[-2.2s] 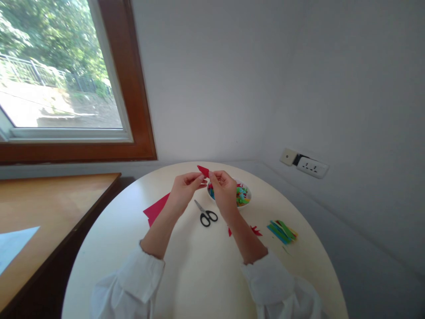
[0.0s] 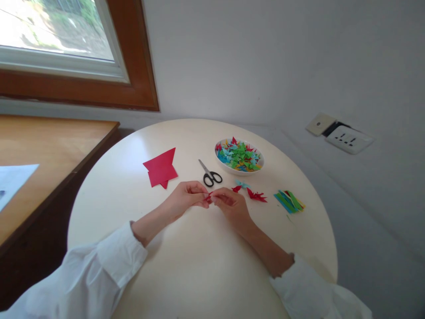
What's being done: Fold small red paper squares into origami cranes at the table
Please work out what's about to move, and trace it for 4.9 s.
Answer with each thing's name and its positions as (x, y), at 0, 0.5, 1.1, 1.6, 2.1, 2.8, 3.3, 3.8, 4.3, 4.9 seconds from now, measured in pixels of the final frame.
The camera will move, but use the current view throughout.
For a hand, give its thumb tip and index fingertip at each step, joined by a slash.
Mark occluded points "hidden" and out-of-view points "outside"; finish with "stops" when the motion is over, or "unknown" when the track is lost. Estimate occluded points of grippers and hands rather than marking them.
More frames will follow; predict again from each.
left hand: (213, 196)/(208, 196) (214, 198)/(212, 198) (216, 198)/(209, 199) (217, 200)/(208, 200) (216, 197)/(204, 195) (221, 200)/(210, 196) (222, 201)/(217, 209) (222, 204)/(214, 213) (222, 202)/(214, 215) (217, 197)/(209, 210)
right hand: (211, 197)/(211, 197) (212, 196)/(212, 196) (213, 197)/(214, 196) (212, 197)/(214, 196) (212, 196)/(213, 196) (213, 194)/(220, 208) (214, 194)/(219, 211) (212, 194)/(220, 209) (213, 193)/(221, 209) (212, 193)/(218, 209)

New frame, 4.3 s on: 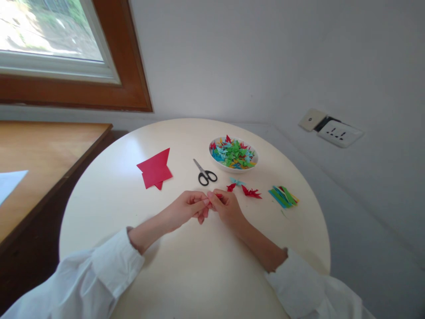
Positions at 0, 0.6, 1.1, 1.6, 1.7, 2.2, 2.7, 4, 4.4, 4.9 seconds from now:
small folded red origami paper: (207, 201) (207, 200) (206, 200) (207, 198) (206, 197) (207, 193) stops
left hand: (215, 199)/(208, 213) (210, 195)/(203, 209) (209, 195)/(203, 209) (211, 199)/(208, 204) (212, 202)/(210, 203) (209, 194)/(203, 201) (207, 193)/(205, 198) stops
right hand: (207, 192)/(216, 207) (206, 191)/(213, 207) (206, 190)/(212, 206) (207, 190)/(214, 205) (206, 189)/(213, 205) (213, 187)/(215, 189) (208, 193)/(206, 193) stops

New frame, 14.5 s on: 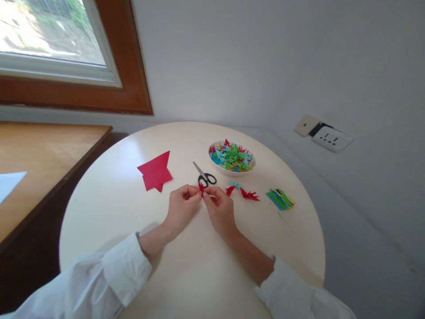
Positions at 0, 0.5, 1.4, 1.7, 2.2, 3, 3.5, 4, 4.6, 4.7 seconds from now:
left hand: (203, 194)/(203, 194) (203, 193)/(205, 193) (203, 193)/(191, 197) (202, 194)/(188, 198) (202, 193)/(187, 197) (205, 193)/(195, 194) (205, 193)/(199, 192) (205, 192)/(203, 193) (205, 192)/(202, 193) (205, 191)/(197, 192)

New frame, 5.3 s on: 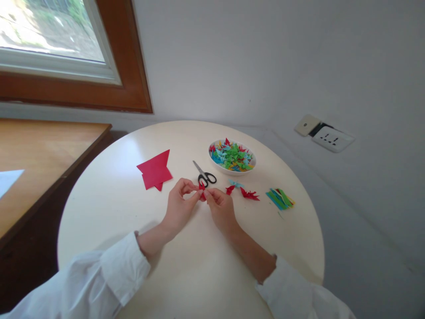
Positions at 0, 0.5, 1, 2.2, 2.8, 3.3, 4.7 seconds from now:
left hand: (203, 190)/(195, 190) (208, 191)/(208, 195) (203, 189)/(201, 194) (196, 181)/(196, 193) (197, 181)/(197, 191) (205, 188)/(202, 197) (202, 193)/(206, 191)
right hand: (204, 191)/(200, 196) (204, 191)/(202, 198) (199, 195)/(196, 196) (197, 197)/(199, 206) (198, 196)/(200, 205) (203, 193)/(201, 204) (207, 195)/(204, 194)

